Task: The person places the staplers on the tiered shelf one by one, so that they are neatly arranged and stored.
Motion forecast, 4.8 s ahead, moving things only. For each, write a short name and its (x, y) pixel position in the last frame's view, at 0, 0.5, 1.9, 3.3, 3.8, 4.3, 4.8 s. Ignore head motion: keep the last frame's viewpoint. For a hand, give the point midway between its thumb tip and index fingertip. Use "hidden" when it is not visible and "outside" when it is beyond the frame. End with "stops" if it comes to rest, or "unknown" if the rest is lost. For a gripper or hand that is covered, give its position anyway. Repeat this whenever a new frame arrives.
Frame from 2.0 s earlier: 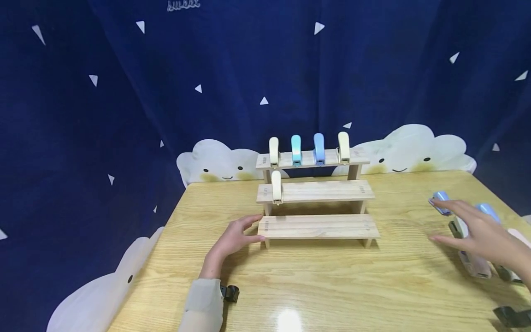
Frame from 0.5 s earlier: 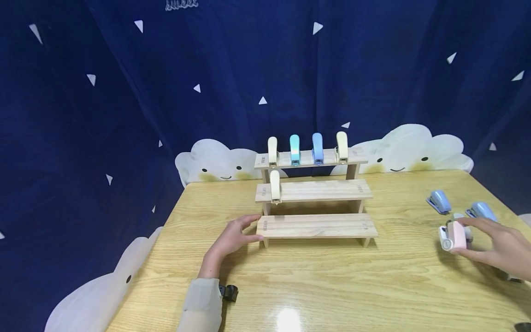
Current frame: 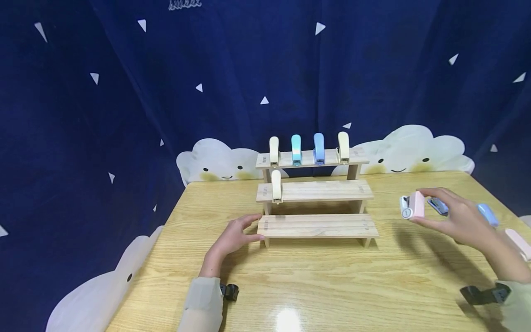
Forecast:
pink stapler: (413, 206) (357, 190) (301, 186) stops
pale grey-blue stapler: (460, 228) (460, 228) (460, 228) (460, 228) (460, 228) (460, 228) (452, 216)
right hand: (417, 207) (362, 191) (301, 185) (408, 197) (453, 218) (463, 228) (454, 216)

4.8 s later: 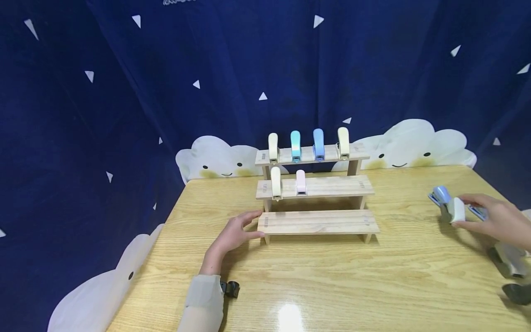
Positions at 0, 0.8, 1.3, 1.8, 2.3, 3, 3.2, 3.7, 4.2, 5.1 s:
pale grey-blue stapler: (454, 211) (387, 183) (345, 181) (326, 182) stops
right hand: (456, 212) (392, 184) (348, 181) (329, 181) (325, 180) (357, 178) (384, 181) (451, 205) (490, 233) (503, 258)

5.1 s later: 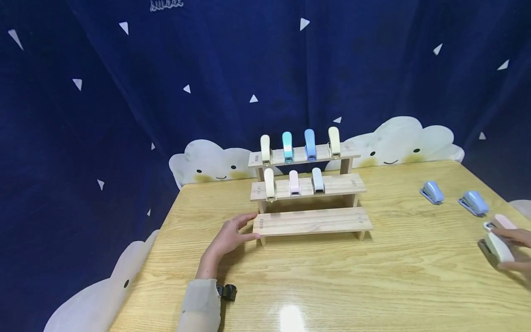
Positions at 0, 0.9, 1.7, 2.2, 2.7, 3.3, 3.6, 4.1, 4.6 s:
pale grey-white stapler: (497, 250) hidden (383, 179) (354, 177) (342, 179) stops

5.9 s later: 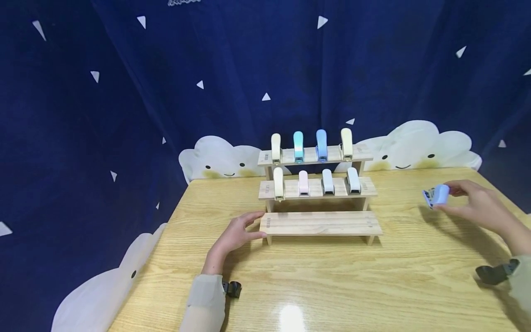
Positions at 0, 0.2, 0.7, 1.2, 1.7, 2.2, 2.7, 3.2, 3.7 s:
blue stapler: (437, 196) (426, 193) (389, 189) (334, 194) (297, 214) (289, 219) (285, 219) stops
right hand: (441, 197) (431, 195) (393, 190) (339, 196) (300, 213) (290, 219) (285, 220) (293, 210) (367, 189)

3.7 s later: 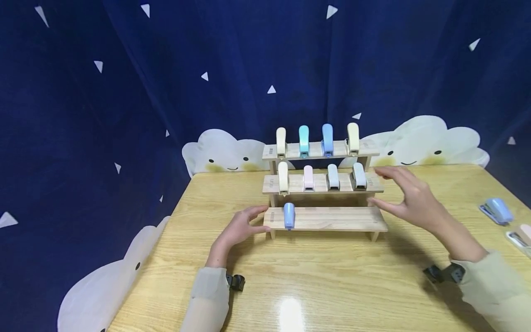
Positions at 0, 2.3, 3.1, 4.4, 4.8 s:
pink stapler: (521, 239) (530, 245) (458, 205) (330, 213) (326, 213)
right hand: (375, 185) (528, 238) (465, 209) (333, 210) (327, 212)

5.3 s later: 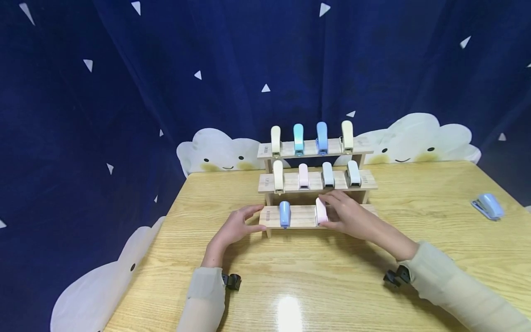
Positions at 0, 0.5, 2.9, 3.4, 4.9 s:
blue stapler: (488, 207) (488, 207) hidden (461, 193) (358, 211)
right hand: (321, 210) (363, 185) unknown

